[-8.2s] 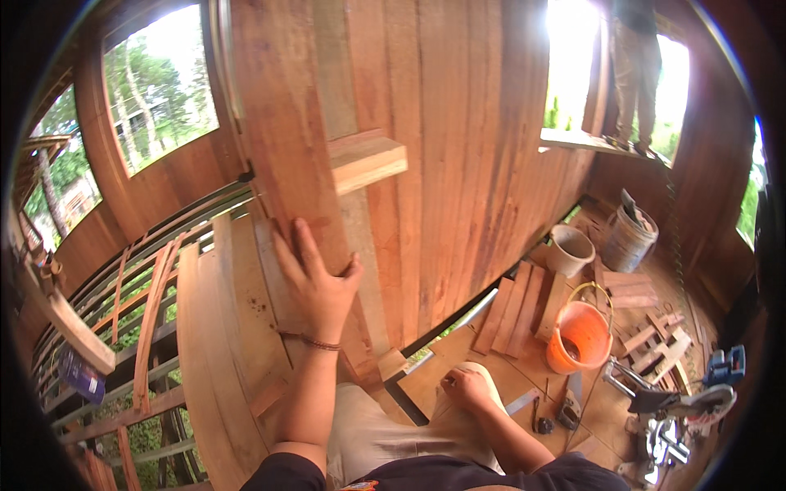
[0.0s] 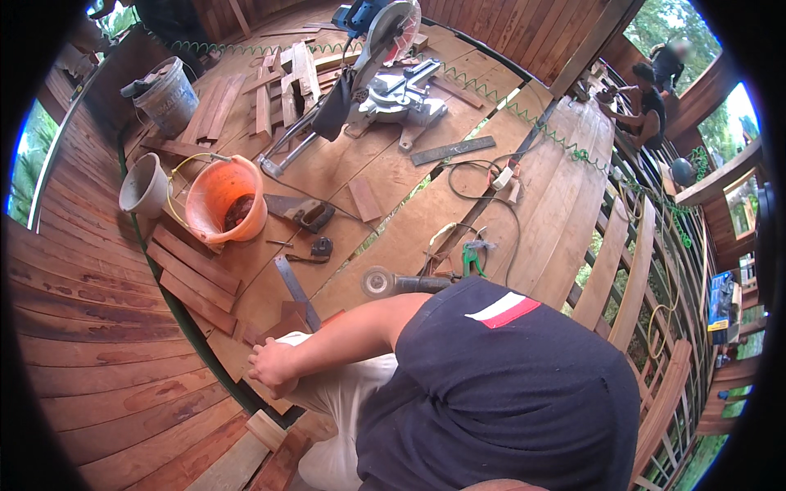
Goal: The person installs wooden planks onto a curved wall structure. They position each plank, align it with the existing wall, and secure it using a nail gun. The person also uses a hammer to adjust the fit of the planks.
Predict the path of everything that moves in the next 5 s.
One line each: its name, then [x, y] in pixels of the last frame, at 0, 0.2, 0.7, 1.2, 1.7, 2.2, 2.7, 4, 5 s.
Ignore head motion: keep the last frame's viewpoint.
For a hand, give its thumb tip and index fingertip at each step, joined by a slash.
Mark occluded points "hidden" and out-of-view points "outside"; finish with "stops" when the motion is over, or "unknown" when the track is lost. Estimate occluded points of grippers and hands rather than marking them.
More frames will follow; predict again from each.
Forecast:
green coiled air hose: [473, 83] [473, 83] [473, 83] [473, 83] [473, 83] [473, 83] [473, 83] [473, 83] [243, 24]

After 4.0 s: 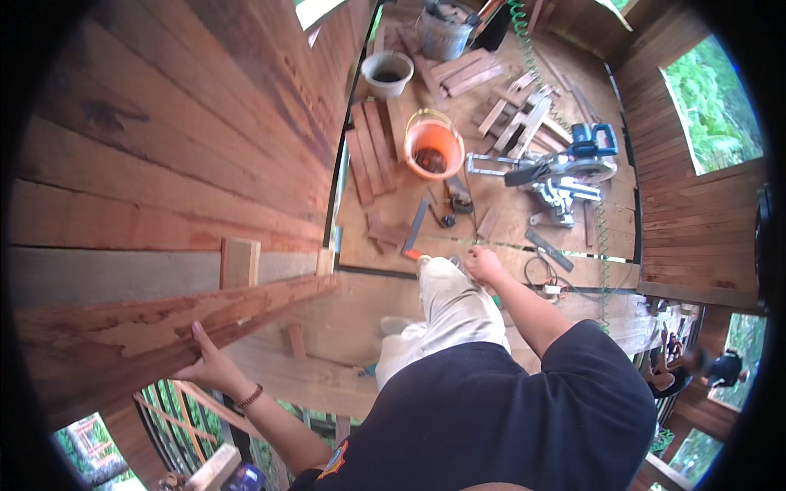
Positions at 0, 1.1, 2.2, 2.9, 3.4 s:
long reddish wooden plank: [135, 338] [179, 395] [157, 332] [235, 315] hidden
orange pneumatic nail gun: [488, 12] [491, 10] [411, 229] [396, 216] [404, 210]
green coiled air hose: [536, 74] [529, 61] [514, 195] [502, 193] [513, 192]
left hand: [192, 320]/[153, 356] [202, 412]/[193, 414] [224, 312]/[179, 350] [227, 310]/[199, 359] unknown
right hand: [464, 260]/[470, 251] [506, 21]/[504, 20] [443, 230]/[432, 217] [410, 220]/[409, 213] [415, 213]/[409, 207]

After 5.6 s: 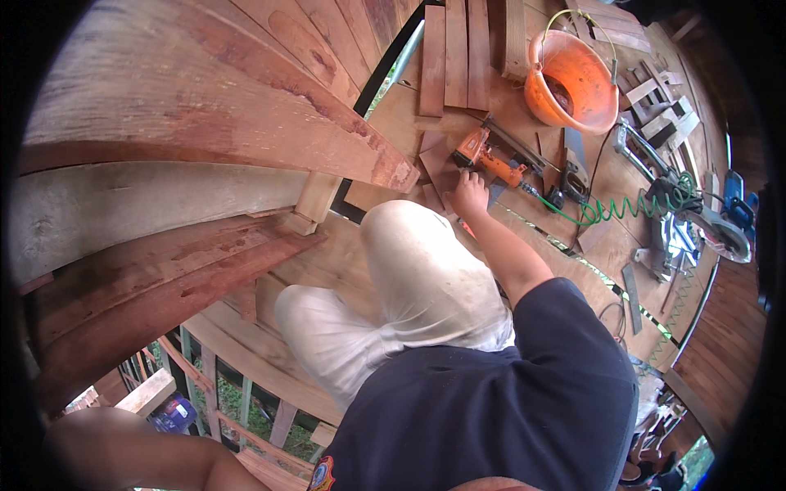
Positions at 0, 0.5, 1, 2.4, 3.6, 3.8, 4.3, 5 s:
orange pneumatic nail gun: [494, 155] [494, 155] [494, 155] [494, 155] [494, 155] [494, 155] [489, 154] [619, 63]
small flat wood offcut: [442, 168] [442, 168] [445, 190] [434, 330] [456, 302] [444, 310] [141, 323] [158, 298]
green coiled air hose: [620, 209] [620, 209] [620, 209] [620, 209] [620, 209] [620, 209] [623, 205] [696, 200]
right hand: [447, 191]/[465, 174] [429, 198]/[452, 180] [441, 199]/[448, 194] [444, 323]/[436, 298] [463, 288]/[466, 271] [462, 297]/[468, 277] [485, 168]/[491, 156] [639, 96]/[641, 87]

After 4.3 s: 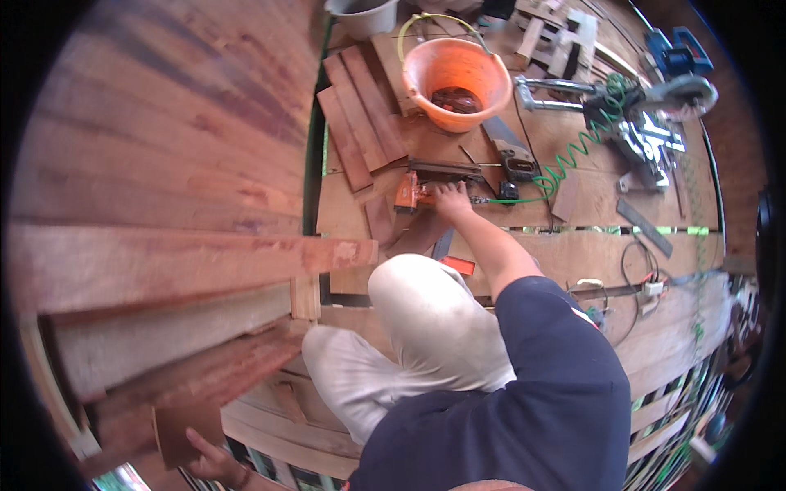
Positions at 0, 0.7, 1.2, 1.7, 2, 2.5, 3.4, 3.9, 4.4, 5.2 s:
orange pneumatic nail gun: [430, 191] [421, 48] outside outside hidden hidden hidden hidden hidden hidden
small flat wood offcut: [188, 432] [188, 402] [192, 380] [187, 383] [235, 385] [393, 336] [356, 375] [365, 396] [360, 401] [361, 390]
green coiled air hose: [575, 150] [623, 85] [616, 15] hidden [561, 2] stops
left hand: [186, 436]/[176, 431] [187, 396]/[164, 399] [188, 385]/[170, 383] [188, 382]/[159, 386] [224, 392]/[185, 389] [409, 356]/[386, 337] [332, 380]/[344, 365] [371, 400]/[367, 386] [374, 406]/[361, 395] [364, 402]/[355, 387]
right hand: [433, 205]/[434, 191] [460, 56]/[455, 47] outside outside [364, 292]/[350, 237] [395, 342]/[390, 338] [346, 392]/[345, 386] [371, 402]/[366, 385] [373, 401]/[375, 385] [368, 385]/[371, 371]

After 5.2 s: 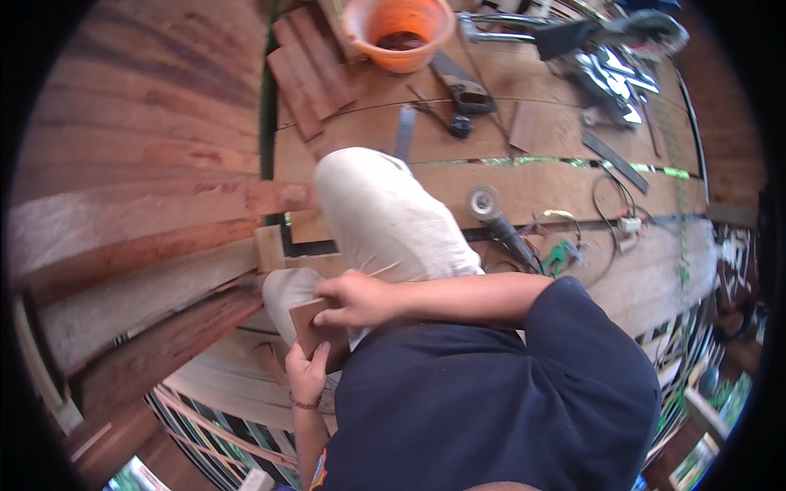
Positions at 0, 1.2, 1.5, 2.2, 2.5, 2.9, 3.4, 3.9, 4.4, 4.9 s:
small flat wood offcut: [317, 329] [327, 304] [331, 300] [304, 328] [311, 346] [311, 339] [308, 320] [316, 309] [344, 257] [361, 268]
left hand: [323, 343]/[315, 329] [221, 393]/[191, 378] outside [207, 408]/[192, 397] [305, 352]/[280, 333] [298, 351]/[289, 334] [331, 339]/[326, 328] [334, 328]/[328, 313] [340, 283]/[333, 278] [358, 287]/[351, 283]
right hand: [319, 321]/[324, 308] [322, 287]/[320, 283] [335, 286]/[329, 282] [319, 327]/[297, 325] [328, 341]/[304, 342] [331, 335]/[315, 320] [328, 331]/[332, 321] [329, 323]/[325, 309] [329, 148]/[333, 133] [306, 133]/[318, 120]

